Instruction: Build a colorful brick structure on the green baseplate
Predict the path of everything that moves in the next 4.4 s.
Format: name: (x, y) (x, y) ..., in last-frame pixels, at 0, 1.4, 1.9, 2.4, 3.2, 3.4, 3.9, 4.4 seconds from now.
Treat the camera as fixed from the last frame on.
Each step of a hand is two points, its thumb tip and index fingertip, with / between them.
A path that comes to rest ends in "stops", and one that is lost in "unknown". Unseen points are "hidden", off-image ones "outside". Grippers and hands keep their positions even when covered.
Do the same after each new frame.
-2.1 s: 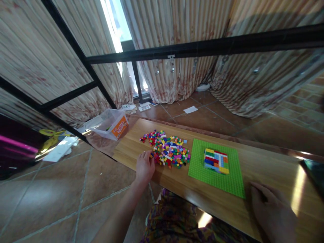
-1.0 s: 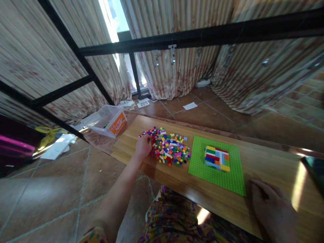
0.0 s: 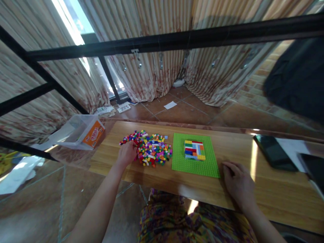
small red brick: hidden (133, 141) (176, 146) (188, 146) (186, 147) stops
left hand: (134, 148)/(136, 148) (136, 144)/(135, 143) (174, 149)/(172, 148) (190, 146)/(187, 149) (186, 146)/(186, 150) stops
right hand: (224, 166)/(222, 164) (225, 165)/(221, 163) (225, 165)/(221, 163) (207, 152)/(202, 149) (196, 149)/(193, 150) (196, 149)/(193, 151) (197, 148)/(196, 148) (198, 149)/(196, 147)

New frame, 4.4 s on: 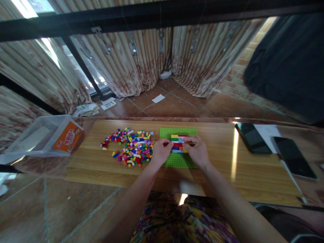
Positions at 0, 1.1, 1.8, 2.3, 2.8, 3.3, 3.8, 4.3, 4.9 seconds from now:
small lilac brick: hidden hidden hidden hidden hidden hidden (148, 141) (151, 141) (170, 146)
left hand: (172, 143)/(172, 146) (133, 160)/(133, 160) (130, 166)/(129, 159) (135, 165)/(134, 157) (137, 156)/(138, 152) (146, 143)/(148, 141) (148, 143)/(148, 142) (152, 143)/(153, 144) (170, 146)/(173, 146)
right hand: (184, 143)/(182, 141) (208, 154)/(206, 153) (205, 158)/(204, 156) (205, 158)/(203, 156) stops

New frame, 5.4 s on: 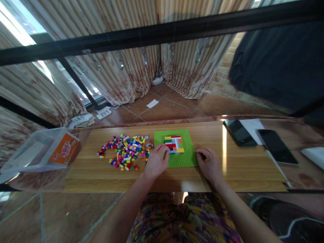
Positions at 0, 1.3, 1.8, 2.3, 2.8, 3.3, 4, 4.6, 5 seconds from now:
left hand: (167, 152)/(170, 152) (170, 149)/(171, 150) (172, 150)/(173, 150) (171, 149)/(173, 152) (171, 151)/(174, 151) (171, 151)/(173, 150) (170, 149)/(173, 150) (166, 148)/(167, 144) (171, 147)/(165, 140)

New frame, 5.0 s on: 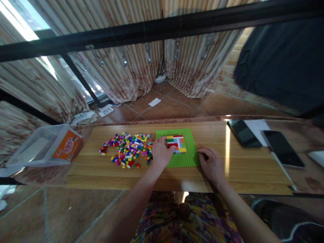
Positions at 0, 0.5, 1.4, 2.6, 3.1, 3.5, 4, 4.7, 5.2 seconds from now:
left hand: (173, 146)/(167, 139) (171, 144)/(165, 138) (164, 146)/(167, 144) (168, 151)/(168, 143) (169, 151)/(168, 143) (172, 148)/(168, 144) (168, 150)/(165, 143) (174, 148)/(166, 141) (172, 149)/(167, 143)

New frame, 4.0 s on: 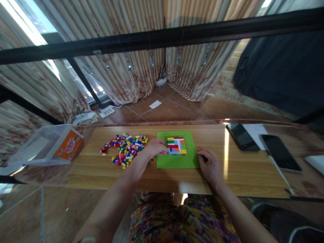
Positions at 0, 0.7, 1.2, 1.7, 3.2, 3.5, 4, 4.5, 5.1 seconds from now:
pile of small colorful bricks: (126, 148) (126, 148) (126, 148) (126, 148) (126, 151) (124, 151) (118, 150) (123, 152) (122, 152)
left hand: (169, 151)/(165, 144) (174, 150)/(166, 143) (172, 151)/(167, 145) (154, 147)/(149, 143) (113, 145)/(110, 140) (118, 146)/(117, 142) (121, 157)/(116, 148) (137, 167)/(124, 151) (124, 160)/(113, 151)
right hand: (200, 156)/(197, 155) (200, 155)/(197, 155) (200, 156)/(197, 155) (202, 152)/(199, 151) (141, 152)/(148, 141) (135, 149)/(142, 140) (126, 145)/(126, 137) (132, 141)/(130, 140) (122, 131)/(122, 129)

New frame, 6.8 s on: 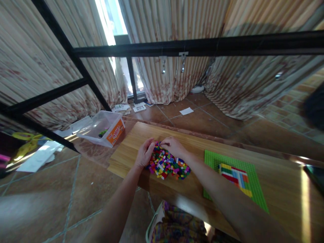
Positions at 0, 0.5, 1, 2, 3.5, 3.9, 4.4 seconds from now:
pile of small colorful bricks: (167, 163) (176, 166) stops
small yellow brick: hidden (172, 150) (184, 169) hidden hidden hidden hidden
left hand: (154, 143)/(155, 139) (172, 153)/(171, 149) (191, 174)/(186, 168) (186, 178)/(180, 176) (165, 160)/(167, 156) (148, 160)/(141, 153) (154, 161)/(151, 153)
right hand: (161, 145)/(159, 147) (173, 146)/(171, 145) (191, 172)/(187, 175) (189, 171)/(185, 169) (190, 167)/(187, 165) (196, 170)/(191, 167) (196, 176)/(191, 173)

